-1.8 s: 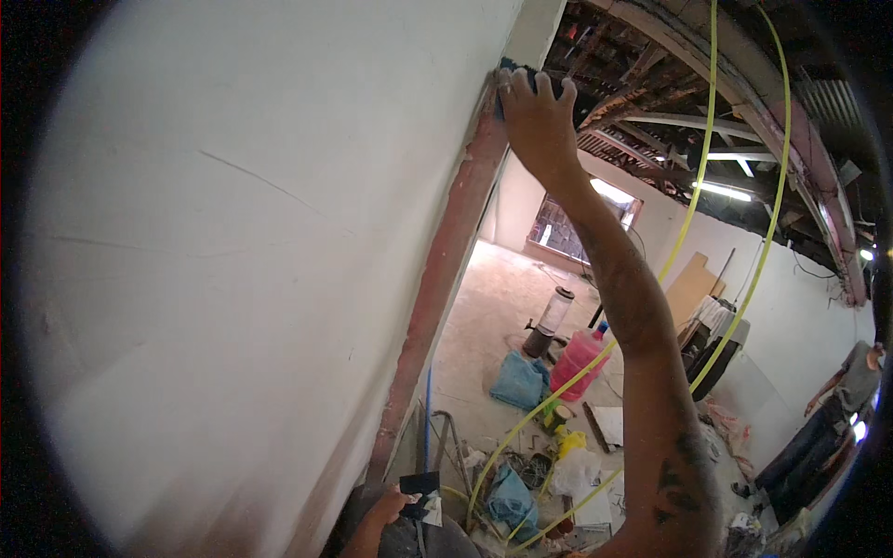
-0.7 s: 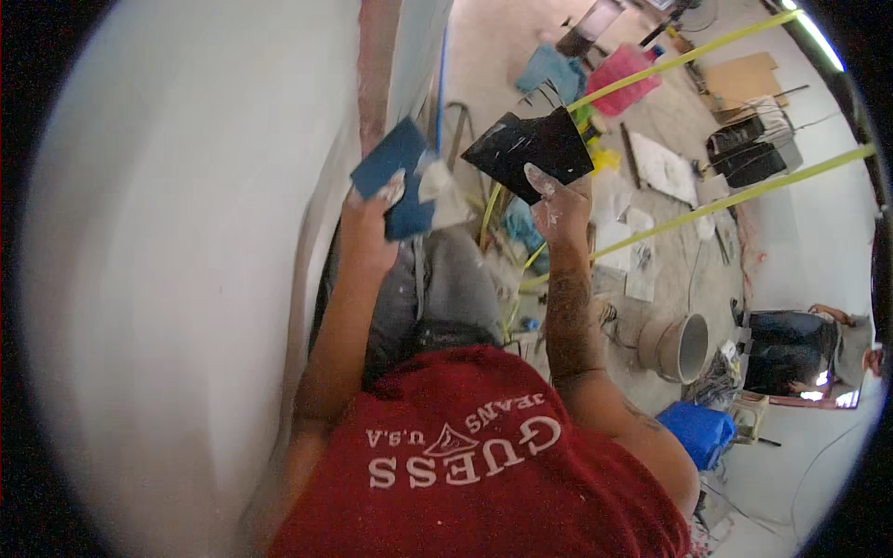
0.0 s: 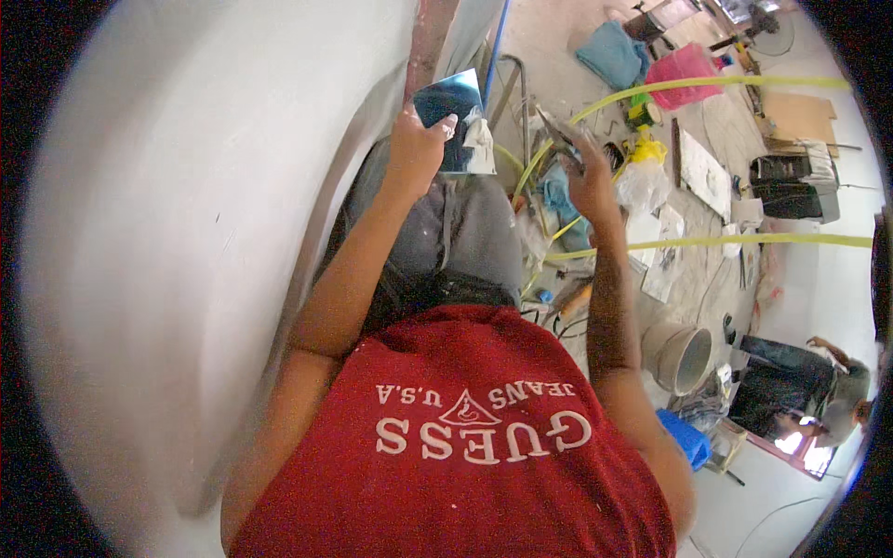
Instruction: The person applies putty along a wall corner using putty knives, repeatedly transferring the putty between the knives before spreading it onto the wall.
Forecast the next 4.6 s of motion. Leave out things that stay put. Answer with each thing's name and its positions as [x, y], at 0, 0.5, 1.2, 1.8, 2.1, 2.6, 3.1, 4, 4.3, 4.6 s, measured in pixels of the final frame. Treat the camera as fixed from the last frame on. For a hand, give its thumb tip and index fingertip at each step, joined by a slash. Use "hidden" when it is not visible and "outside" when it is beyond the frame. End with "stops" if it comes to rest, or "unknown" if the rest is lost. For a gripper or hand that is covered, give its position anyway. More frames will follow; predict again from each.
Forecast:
dark steel putty knife: [561, 137] [491, 159] [507, 197] hidden hidden hidden hidden hidden hidden hidden
blue steel putty knife: [456, 123] [452, 119] [436, 124] [459, 196] [463, 203] [465, 207] [467, 203] [470, 202] [468, 206] [466, 208]
left hand: [452, 121]/[436, 109] [451, 124]/[427, 116] [434, 122]/[425, 115] [454, 197]/[454, 187] [469, 201]/[458, 184] [465, 204]/[462, 196] [464, 196]/[452, 188] [470, 199]/[468, 190] [473, 202]/[469, 193] [470, 205]/[459, 193]
right hand: [557, 173]/[561, 135] [524, 179]/[483, 146] [519, 207]/[496, 176] unknown

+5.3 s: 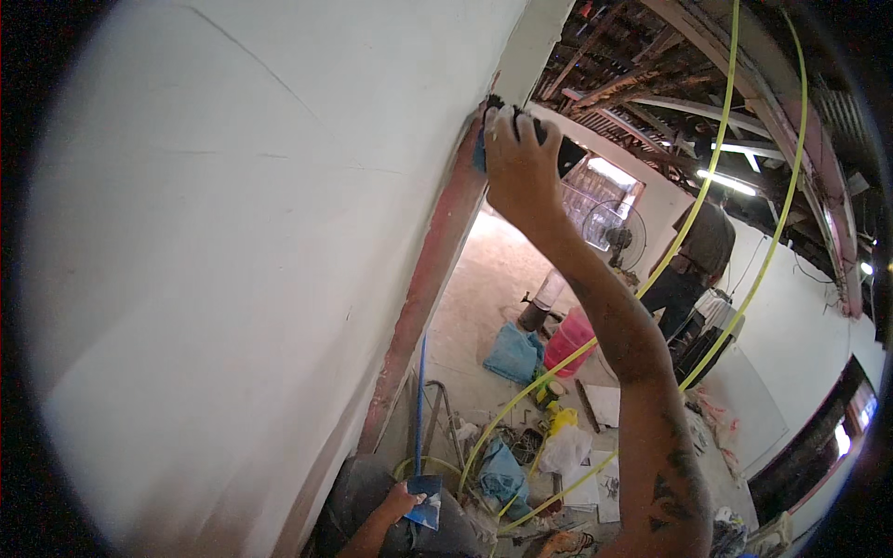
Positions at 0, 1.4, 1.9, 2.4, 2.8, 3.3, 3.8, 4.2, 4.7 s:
dark steel putty knife: [533, 137] [552, 61] [490, 228] [584, 42] [566, 52] [542, 121] [575, 10] [552, 50] [513, 212]
right hand: [504, 162]/[500, 120] [528, 77]/[526, 51] [476, 249]/[467, 213] [582, 54]/[593, 38] [564, 63]/[567, 38] [545, 147]/[546, 99] [571, 27]/outside [519, 67]/[527, 47] [482, 226]/[478, 195]

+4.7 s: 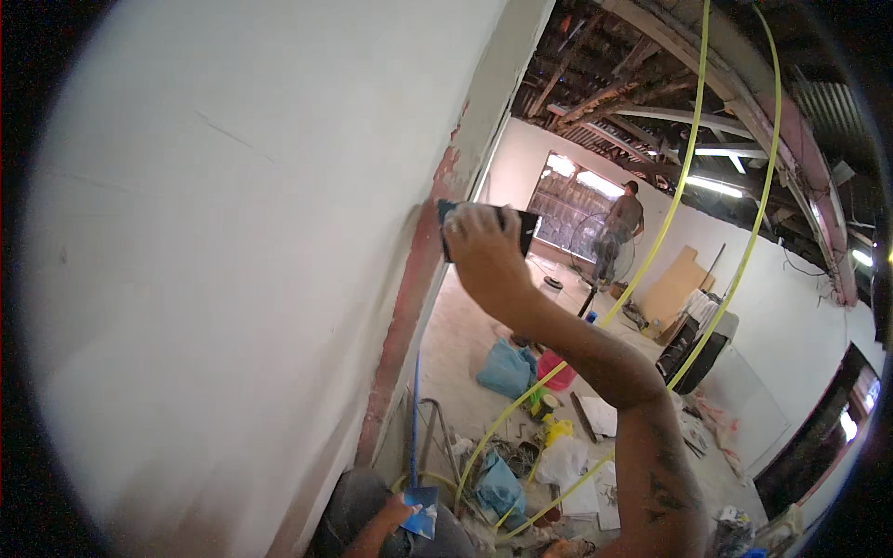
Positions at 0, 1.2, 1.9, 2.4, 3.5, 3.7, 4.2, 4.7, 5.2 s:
dark steel putty knife: [488, 227] [520, 96] [601, 42] [557, 41] [510, 126] [500, 149] [471, 388] [433, 450] [451, 429]
blue steel putty knife: [420, 511] [422, 512] [425, 505] [424, 507] [425, 518] [422, 516] [386, 454] [386, 434] [387, 447]
left hand: [419, 507]/[415, 500] [422, 508]/[420, 500] [424, 505]/[416, 498] [426, 506]/[417, 498] [430, 509]/[421, 503] [426, 506]/[418, 500] [378, 480]/[383, 451] [388, 436]/[385, 430] [381, 446]/[376, 441]
right hand: [460, 242]/[455, 213] [479, 111]/[487, 83] [600, 54]/[603, 29] [555, 57]/[565, 30] [511, 143]/[516, 97] [504, 174]/[506, 124] [475, 416]/[484, 379] [444, 472]/[430, 435] [468, 445]/[444, 422]

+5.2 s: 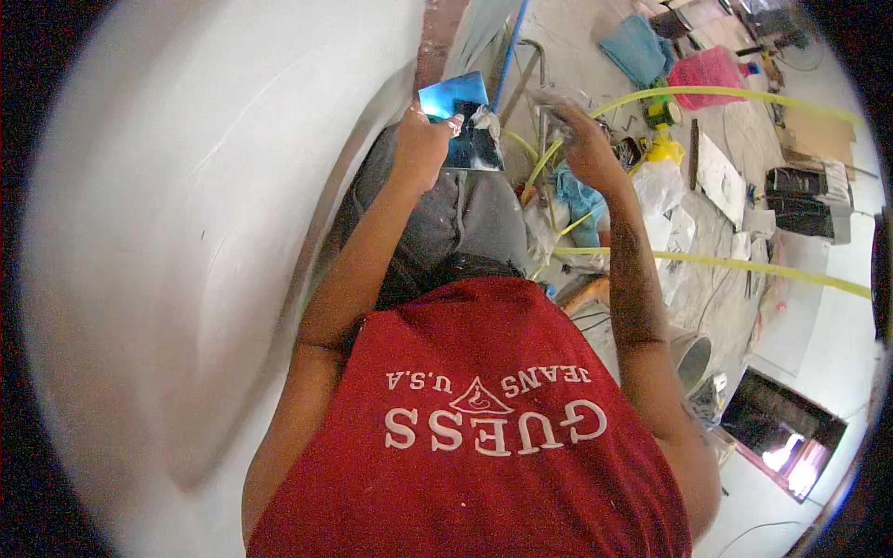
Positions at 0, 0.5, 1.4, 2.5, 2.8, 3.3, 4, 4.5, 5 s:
dark steel putty knife: [553, 114] [494, 134] [486, 183] hidden hidden hidden hidden hidden hidden
blue steel putty knife: [462, 121] [449, 120] [446, 139] [458, 176] [461, 177] [459, 173] [457, 171] stops
left hand: [453, 119]/[448, 111] [449, 114]/[431, 104] [442, 119]/[442, 119] [458, 172]/[438, 145] [460, 176]/[439, 146] [458, 175]/[445, 154] [456, 173]/[439, 148] stops
right hand: [567, 142]/[547, 103] [527, 162]/[487, 117] [500, 196]/[473, 165] unknown

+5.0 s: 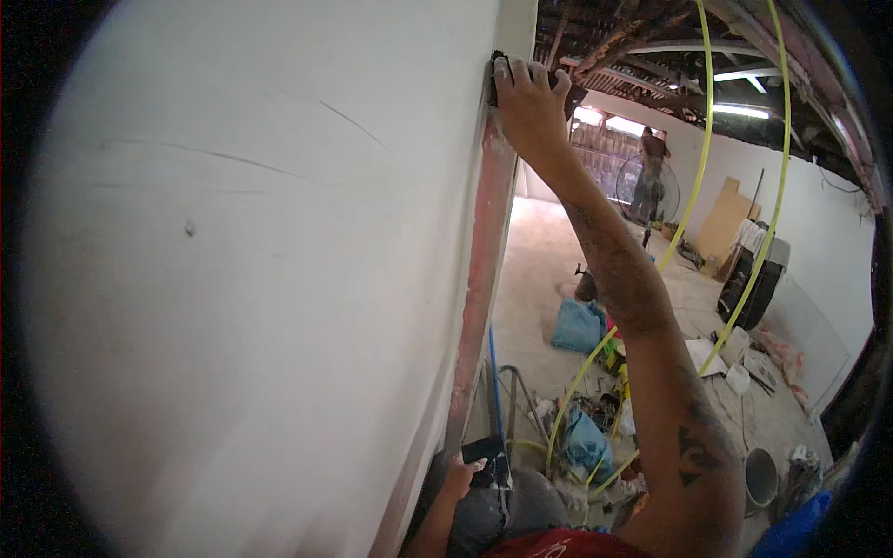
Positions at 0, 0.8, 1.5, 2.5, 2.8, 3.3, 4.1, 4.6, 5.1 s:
dark steel putty knife: [537, 84] [539, 112] [534, 160] [551, 81] [550, 130] [542, 176] [546, 90] [539, 147] [570, 112]
left hand: [483, 463]/[464, 450] [476, 464]/[465, 449] [478, 471]/[465, 456] [474, 480]/[477, 454] [466, 488]/[480, 465] [480, 464]/[470, 453] [479, 478]/[475, 461] [479, 473]/[472, 459] [479, 466]/[470, 456]
right hand: [511, 97]/[505, 66] [503, 126]/[502, 96] [495, 182]/[495, 148] [526, 97]/[513, 69] [518, 148]/[515, 119] [524, 190]/[514, 155] [510, 108]/[504, 84] [501, 174]/[497, 143] [552, 134]/[534, 100]

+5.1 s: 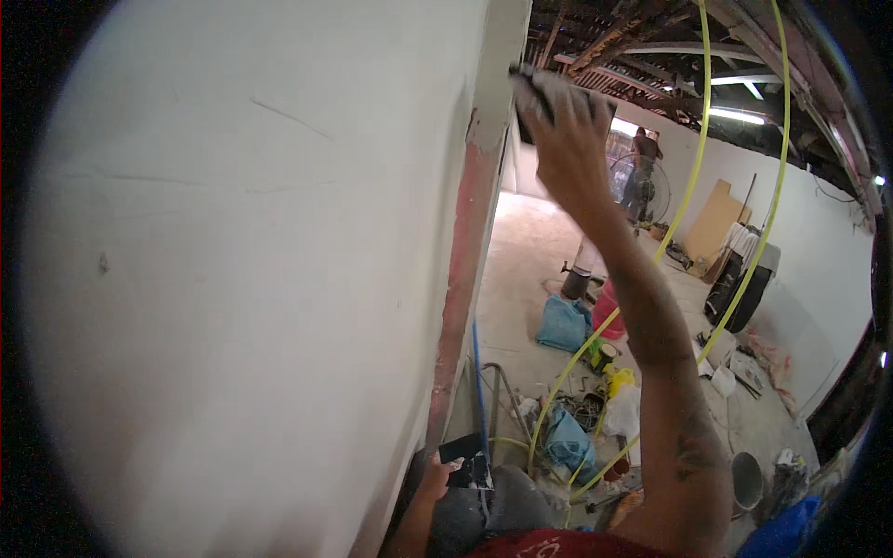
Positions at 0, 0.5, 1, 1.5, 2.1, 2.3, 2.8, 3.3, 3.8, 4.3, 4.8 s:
dark steel putty knife: [558, 106] [535, 55] [531, 119] [552, 308] [525, 434] [547, 412] [586, 366] [543, 483] outside hidden hidden
blue steel putty knife: [465, 462] [464, 461] [464, 462] [461, 458] [487, 424] [503, 429] [531, 352] [509, 453] [695, 506] hidden outside
left hand: [460, 464]/[451, 453] [458, 473]/[458, 458] [459, 472]/[460, 456] [457, 468]/[453, 451] [490, 440]/[485, 422] [499, 440]/[493, 426] [529, 352]/[527, 349] [504, 460]/[498, 453] [699, 500]/[679, 495] unknown
right hand: [539, 129]/[520, 93] [509, 72]/[500, 40] [499, 140]/[492, 106] [548, 335]/[552, 296] [528, 454]/[529, 426] [522, 468]/[511, 443] [582, 391]/[590, 359] [544, 491]/[540, 479] [665, 557]/[663, 556] unknown

